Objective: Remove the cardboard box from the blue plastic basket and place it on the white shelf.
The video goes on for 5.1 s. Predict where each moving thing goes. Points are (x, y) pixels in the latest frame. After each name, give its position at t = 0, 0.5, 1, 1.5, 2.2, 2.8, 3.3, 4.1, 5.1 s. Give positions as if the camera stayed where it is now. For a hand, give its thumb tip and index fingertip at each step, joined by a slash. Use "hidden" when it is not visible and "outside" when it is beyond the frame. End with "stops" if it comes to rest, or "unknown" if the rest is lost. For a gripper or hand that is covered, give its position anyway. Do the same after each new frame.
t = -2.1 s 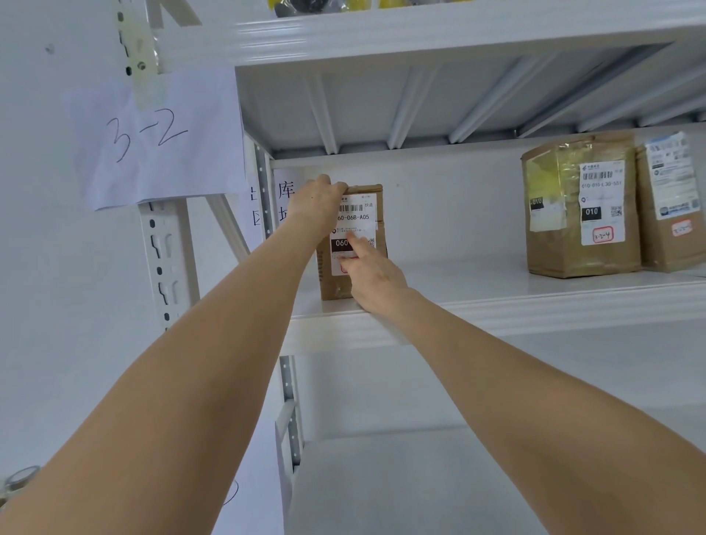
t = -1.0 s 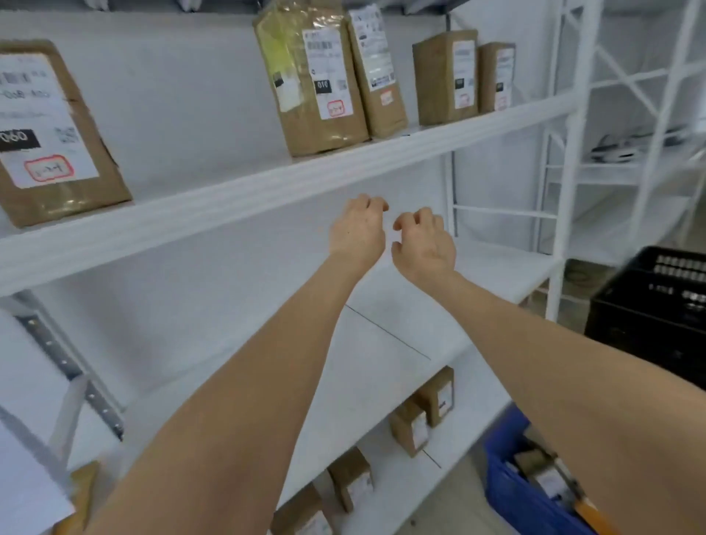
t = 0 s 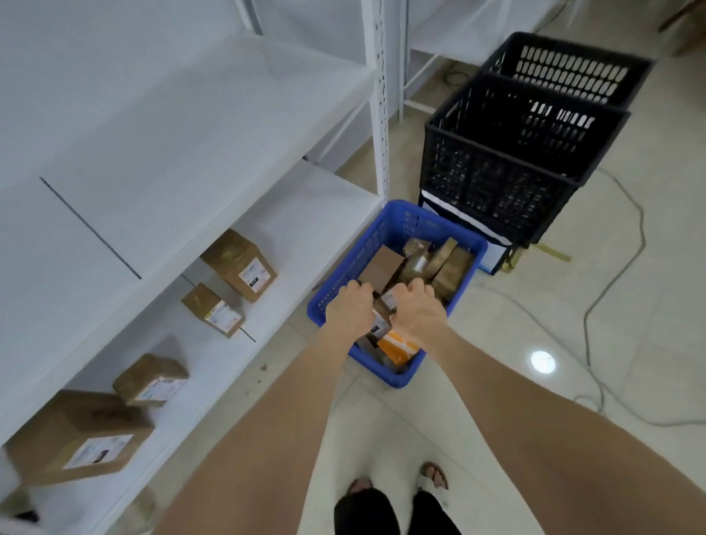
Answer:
small taped cardboard box with 010 label: (415, 268) (415, 268) (415, 268) (409, 265) (377, 223) (382, 157) (366, 129) (274, 164) (105, 324)
left hand: (363, 308)/(365, 290) (396, 250)/(393, 243) (409, 253)/(403, 255) (413, 263)/(414, 267) (367, 221)/(363, 229) (371, 143)/(336, 159) (380, 98)/(320, 124) (222, 124)/(207, 131) (24, 348)/(0, 324)
right hand: (389, 314)/(397, 291) (416, 252)/(414, 237) (417, 248)/(416, 239) (412, 264)/(415, 251) (383, 208)/(390, 211) (398, 137)/(394, 158) (393, 123)/(381, 126) (310, 152)/(309, 171) (122, 303)/(149, 312)

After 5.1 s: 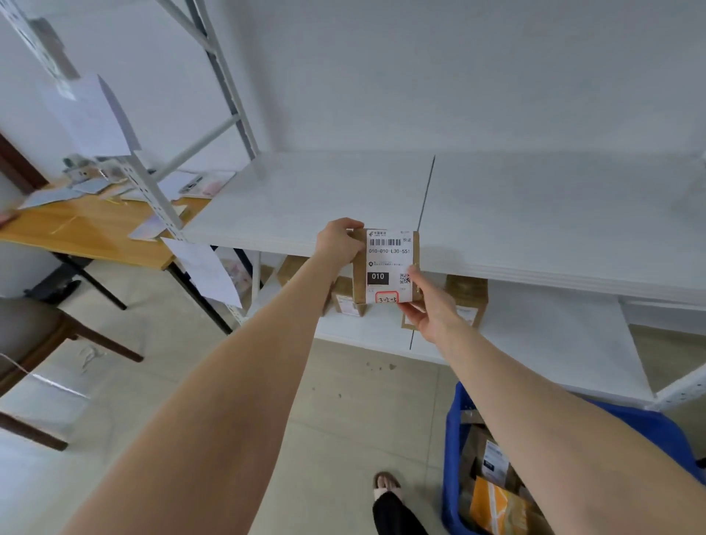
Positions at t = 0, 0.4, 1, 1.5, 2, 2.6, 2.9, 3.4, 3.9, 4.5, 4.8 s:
small taped cardboard box with 010 label: (386, 267) (334, 208) (282, 168) (234, 122) outside outside outside outside outside outside outside
left hand: (357, 244)/(362, 226) (310, 190)/(315, 176) (269, 144)/(276, 135) (220, 91)/(226, 75) outside outside outside outside outside outside outside
right hand: (405, 269)/(406, 284) (346, 208)/(348, 223) (289, 172)/(295, 186) (250, 127)/(262, 145) outside outside outside outside outside outside outside

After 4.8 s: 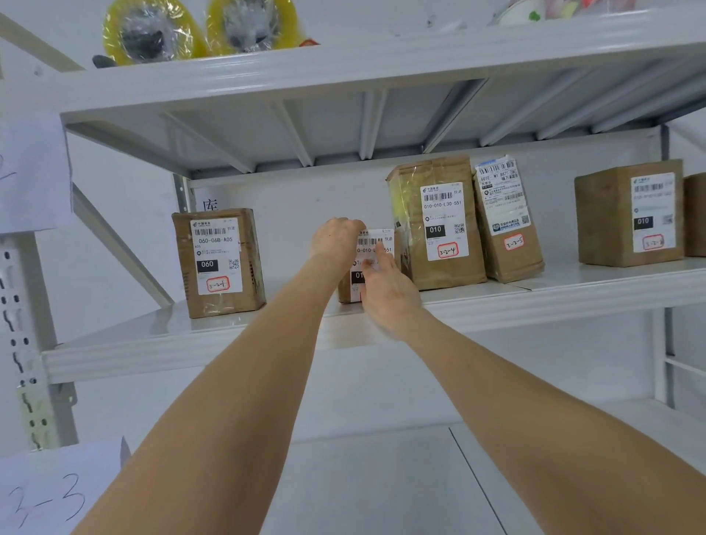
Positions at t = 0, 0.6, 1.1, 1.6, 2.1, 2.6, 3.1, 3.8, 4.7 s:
left hand: (347, 244)/(359, 225) (349, 244)/(366, 212) (513, 308)/(530, 281) outside outside outside outside outside outside
right hand: (369, 284)/(367, 255) (374, 278)/(376, 248) (552, 341)/(550, 307) outside outside outside outside outside outside

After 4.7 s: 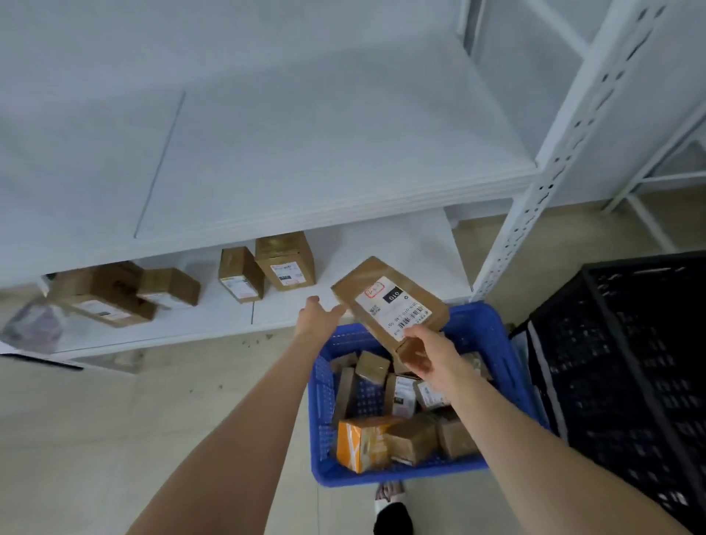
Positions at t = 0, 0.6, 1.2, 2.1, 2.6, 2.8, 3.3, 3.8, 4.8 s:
tall flat cardboard box with 010 label: (389, 306) (405, 334) (365, 303) (145, 355) (21, 362) outside outside outside outside
left hand: (343, 302)/(315, 296) (321, 304)/(289, 294) (291, 341)/(264, 329) (51, 312)/(72, 259) outside outside outside outside outside
right hand: (400, 335)/(407, 336) (474, 312)/(466, 313) (336, 396)/(345, 362) (186, 426)/(213, 382) (78, 422)/(101, 396) (35, 400)/(67, 374) outside outside outside

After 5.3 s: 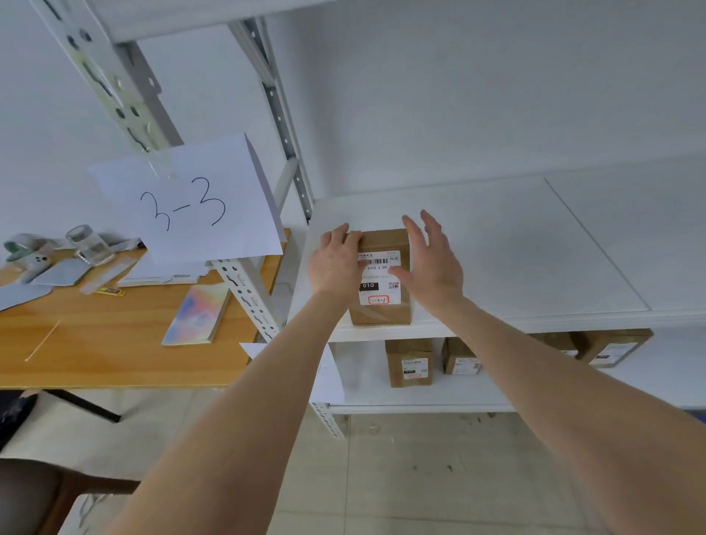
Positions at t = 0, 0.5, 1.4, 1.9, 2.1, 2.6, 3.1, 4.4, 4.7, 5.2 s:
tall flat cardboard box with 010 label: (381, 277) (381, 279) (381, 254) (381, 251) (382, 248) (371, 252) stops
left hand: (362, 254)/(356, 228) (360, 267)/(362, 223) (361, 240)/(363, 201) (361, 234)/(361, 198) (363, 243)/(358, 198) (402, 250)/(411, 210) (588, 338)/(613, 303) outside outside outside
right hand: (392, 266)/(408, 215) (392, 272)/(383, 231) (392, 242)/(383, 208) (400, 243)/(385, 203) (399, 252)/(391, 203) (454, 267)/(441, 213) (637, 380)/(656, 325) outside outside outside

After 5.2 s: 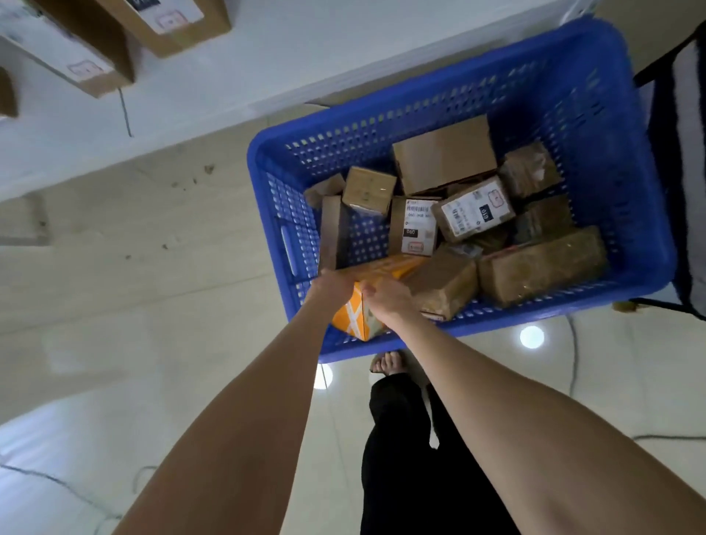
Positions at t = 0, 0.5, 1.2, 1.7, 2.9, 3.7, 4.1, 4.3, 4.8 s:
orange printed cardboard box: (364, 300) (363, 281) (345, 163) hidden hidden hidden hidden hidden hidden
left hand: (348, 276)/(335, 279) (347, 248)/(339, 263) (319, 89)/(301, 130) unknown
right hand: (366, 278)/(371, 300) (353, 255)/(361, 269) (369, 121)/(381, 153) unknown

